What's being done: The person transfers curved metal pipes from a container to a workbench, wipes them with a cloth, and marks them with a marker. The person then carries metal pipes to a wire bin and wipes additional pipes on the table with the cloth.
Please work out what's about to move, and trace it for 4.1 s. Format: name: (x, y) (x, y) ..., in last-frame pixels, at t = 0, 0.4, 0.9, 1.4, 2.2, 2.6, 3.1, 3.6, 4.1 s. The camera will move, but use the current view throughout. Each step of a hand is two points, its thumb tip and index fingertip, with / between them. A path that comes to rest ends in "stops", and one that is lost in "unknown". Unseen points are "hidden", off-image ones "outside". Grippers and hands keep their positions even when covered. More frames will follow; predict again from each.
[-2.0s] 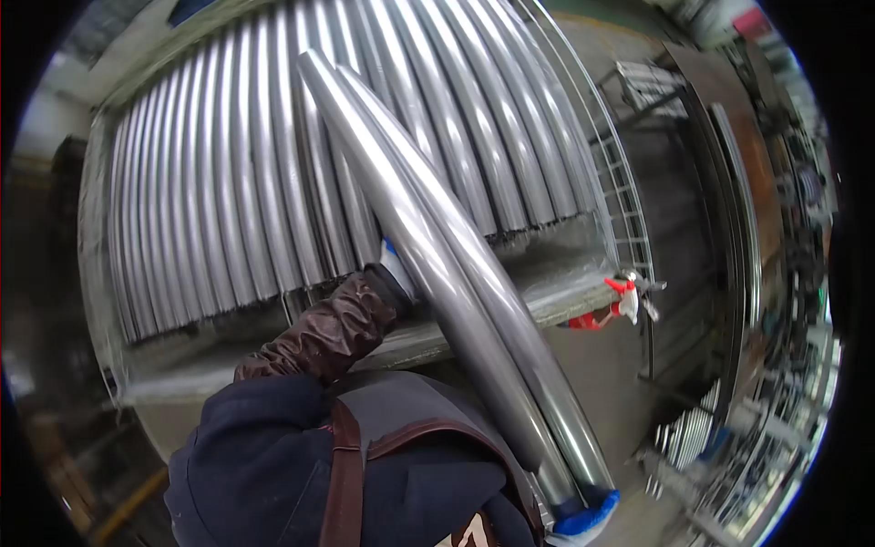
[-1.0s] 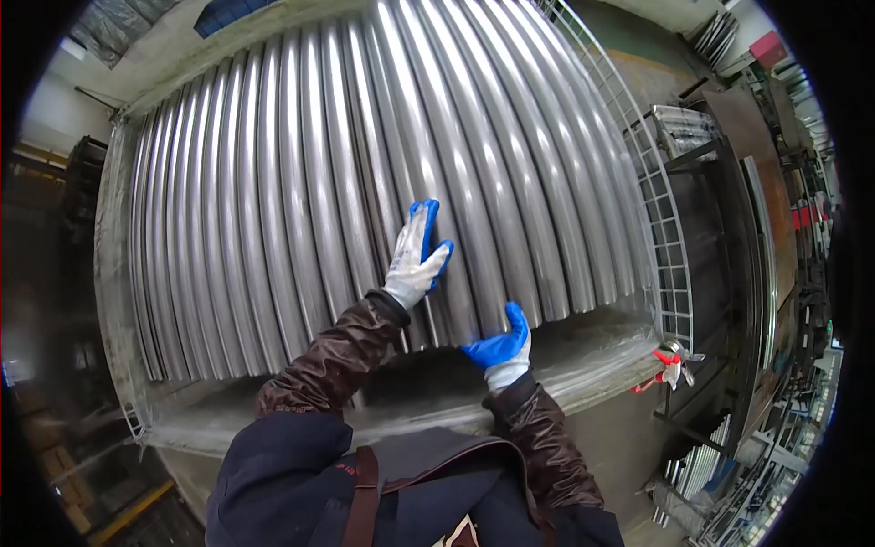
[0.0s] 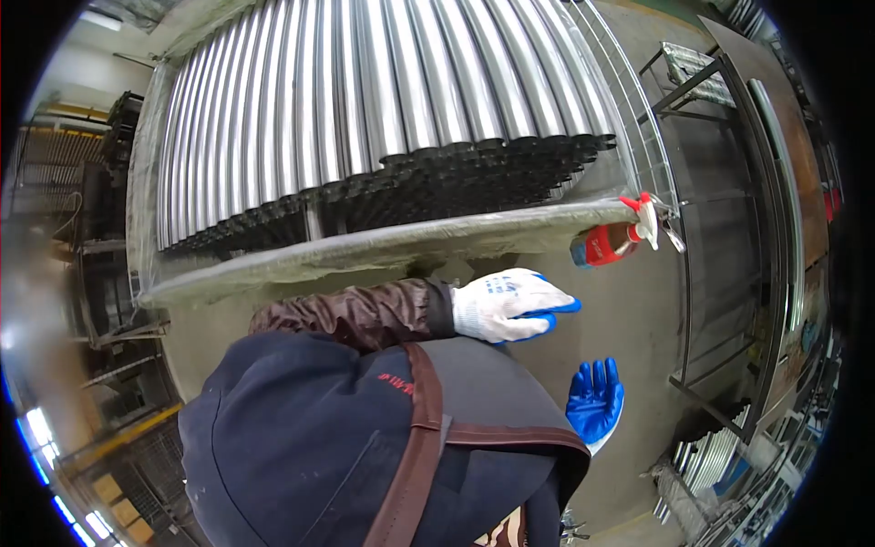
shiny metal pipe: (785, 191) (785, 191) (785, 191) (785, 191) (785, 191) (769, 215) (770, 210) (769, 209) (769, 199)
shiny metal pipe: (794, 189) (794, 189) (794, 189) (794, 189) (794, 189) (782, 214) (782, 209) (782, 207) (783, 197)
left hand: (542, 321)/(568, 299) (623, 395)/(646, 384) (721, 370)/(737, 366) (775, 282)/(784, 283) (795, 194)/(794, 190) (779, 134)/(784, 129) (778, 132)/(782, 126) (776, 135)/(781, 130) (781, 139)/(785, 132)
right hand: (615, 387)/(606, 362) (629, 445)/(629, 421) (692, 414)/(693, 394) (756, 343)/(755, 325) (803, 295)/(799, 292) (783, 310)/(786, 322) stops

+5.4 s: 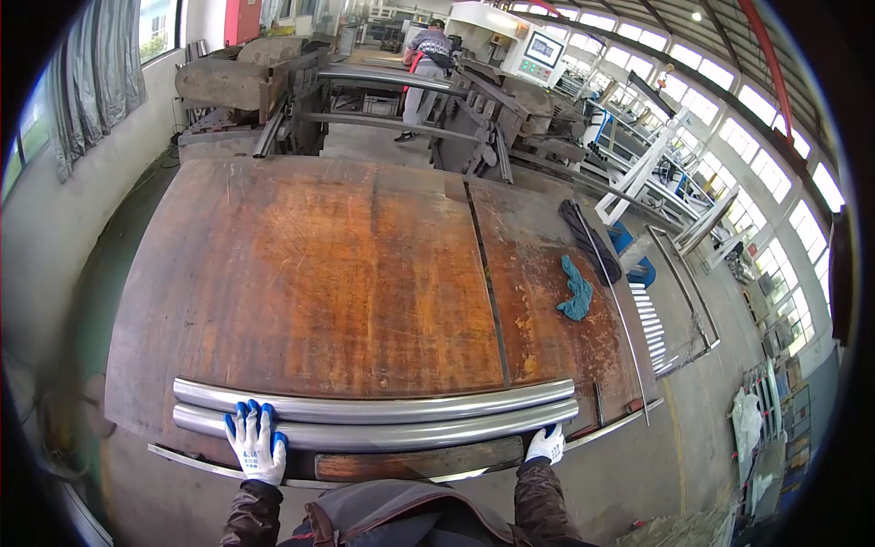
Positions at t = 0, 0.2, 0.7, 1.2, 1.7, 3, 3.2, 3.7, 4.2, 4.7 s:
shiny metal pipe: (380, 438) (380, 437) (381, 437) (379, 438) (380, 437) (410, 436) (405, 437) (392, 435) (374, 422) (376, 408)
shiny metal pipe: (377, 412) (378, 412) (378, 411) (379, 411) (379, 412) (405, 408) (401, 409) (389, 408) (374, 395) (375, 380)

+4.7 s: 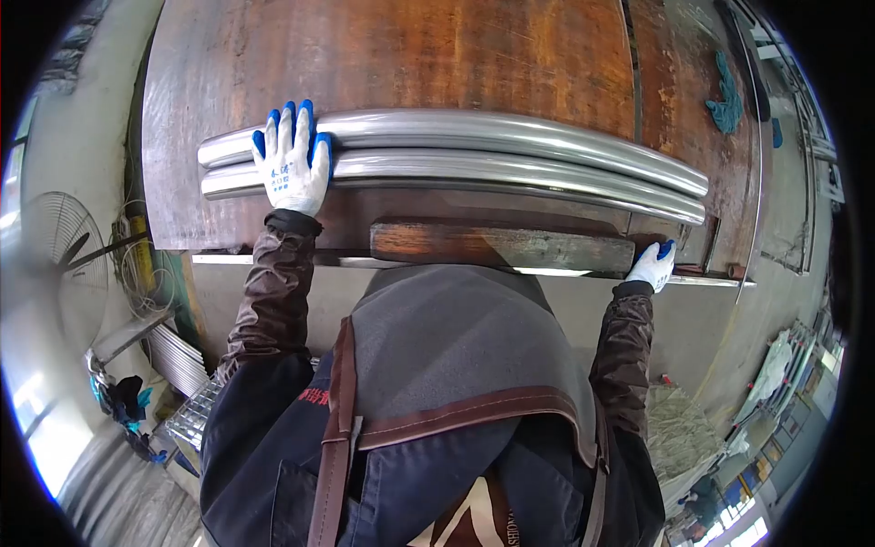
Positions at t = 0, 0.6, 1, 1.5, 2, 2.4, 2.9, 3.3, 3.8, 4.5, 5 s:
shiny metal pipe: (463, 155) (468, 135) (529, 118) (550, 93) (551, 83) (577, 86) (550, 77) (490, 55) outside outside outside
shiny metal pipe: (465, 117) (471, 96) (532, 81) (550, 60) (550, 49) (575, 52) (552, 44) (492, 21) outside outside outside
teal cloth: (726, 98) (726, 98) (726, 98) (722, 94) (756, 125) (622, 55) (717, 129) (674, 80) (259, 3) outside outside
right hand: (657, 246)/(669, 243) (662, 225)/(689, 216) (663, 165)/(685, 143) (718, 89)/(734, 82) (729, 116)/(729, 101) (599, 60)/(595, 44) (711, 138)/(714, 121) (673, 87)/(670, 64) (242, 50)/(227, 23) outside (227, 7)/(219, 0)

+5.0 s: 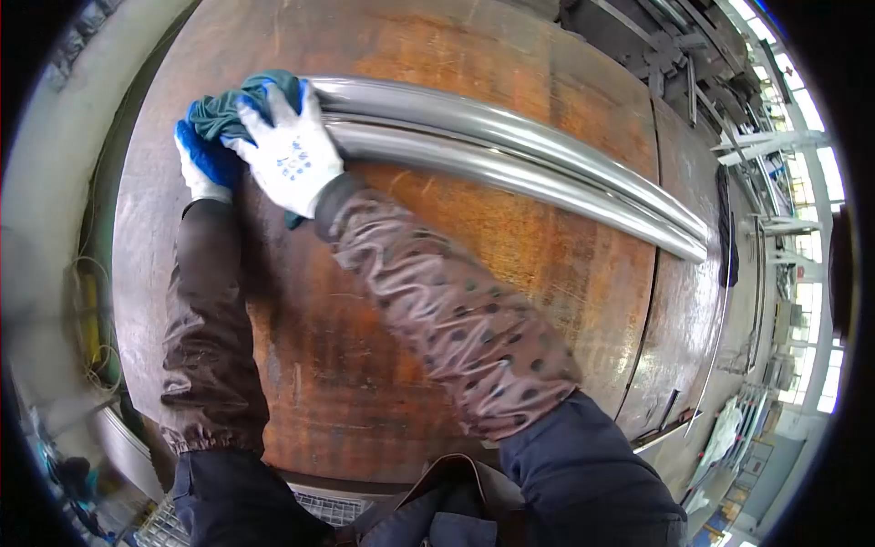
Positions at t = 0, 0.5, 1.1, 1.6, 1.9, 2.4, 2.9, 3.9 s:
shiny metal pipe: (485, 165) (489, 136) (491, 147) (480, 188) (465, 216) (453, 261) (452, 266) (452, 279)
shiny metal pipe: (498, 126) (585, 134) (589, 144) (619, 190) (585, 233) (541, 296) (524, 312) (488, 276)
shiny metal pipe: hidden hidden hidden hidden hidden hidden (580, 197) (524, 265)
teal cloth: (249, 116) (615, 166) (703, 260) stops
left hand: (188, 123)/(203, 104) (465, 71)/(461, 30) (517, 115)/(517, 80) (525, 206)/(537, 160) (387, 230)/(379, 182) (272, 292)/(249, 257) (274, 324)/(243, 291) (533, 329)/(535, 286)
right hand: (249, 154)/(237, 132) (630, 174)/(641, 151) (726, 244)/(733, 232) (698, 254)/(702, 239) (693, 276)/(704, 260) (680, 325)/(693, 312) (677, 326)/(691, 316) (672, 334)/(685, 321)

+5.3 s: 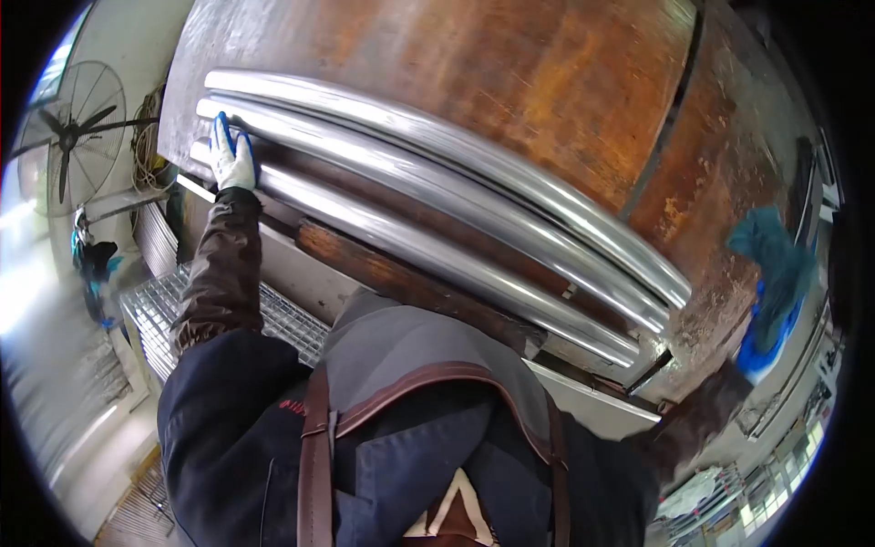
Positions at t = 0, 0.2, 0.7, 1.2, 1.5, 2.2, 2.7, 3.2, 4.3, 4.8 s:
shiny metal pipe: (417, 249) (400, 230) (282, 180) (338, 203) (317, 203) stops
shiny metal pipe: (448, 194) (399, 190) (275, 155) (353, 164) (403, 179) (519, 197) (516, 160) (482, 173) (465, 215) (361, 149)
shiny metal pipe: (472, 155) (433, 150) (385, 103) (432, 127) (473, 130) (499, 107) (486, 91) (508, 127) (510, 118) (443, 85)
teal cloth: (774, 267) (631, 253) (256, 76) (541, 222) (326, 107) (692, 251) (732, 289) (732, 277) stops
left hand: (243, 136)/(221, 116) (236, 140)/(217, 122) (225, 154)/(205, 136) (252, 147)/(249, 109) (266, 104)/(266, 70) (352, 91)/(362, 54) (380, 84)/(391, 42) (414, 258)/(451, 232) (503, 278)/(532, 273) (218, 63)/(199, 48)
right hand: (710, 269)/(737, 250) (606, 293)/(629, 249) (221, 114)/(208, 91) (521, 221)/(550, 182) (273, 156)/(277, 133) (694, 278)/(710, 265) (724, 301)/(718, 282) (669, 336)/(681, 313) (666, 398)/(665, 371) (633, 263)/(656, 246)

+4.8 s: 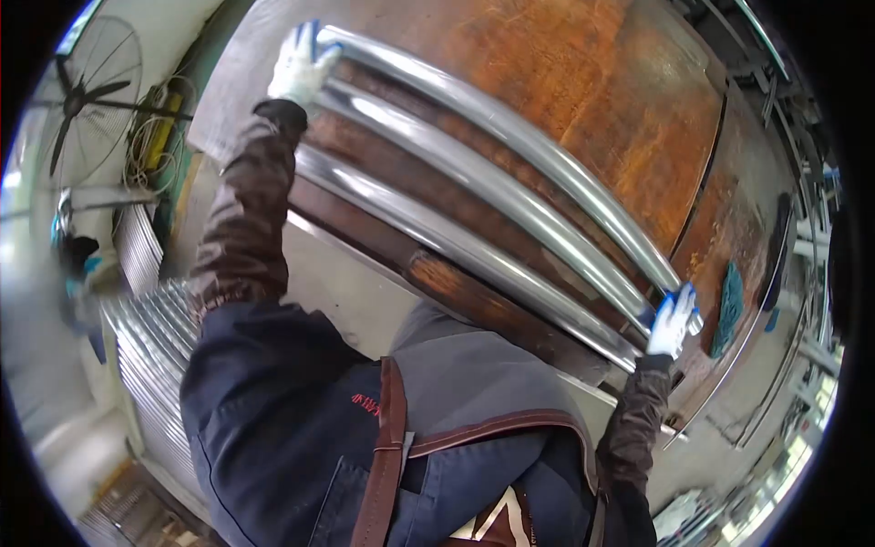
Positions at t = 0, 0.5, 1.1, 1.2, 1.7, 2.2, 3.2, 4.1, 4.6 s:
shiny metal pipe: (495, 189) (456, 197) stops
shiny metal pipe: (526, 139) (485, 188) (471, 193) (470, 194) (470, 193) (467, 196) (498, 190) (560, 217) (560, 217)
left hand: (332, 48)/(310, 23) (342, 77)/(323, 64) (332, 81)/(309, 59) (331, 80)/(308, 57) (330, 80)/(310, 60) (336, 78)/(316, 56) (337, 80)/(316, 56) (553, 352)/(584, 326) (574, 364)/(604, 343)
right hand: (671, 300)/(687, 287) (555, 214)/(574, 183) (500, 211)/(514, 173) (507, 219)/(523, 181) (526, 221)/(541, 189) (511, 184)/(507, 206) (592, 234)/(578, 248) (668, 406)/(667, 404) (664, 393)/(660, 392)

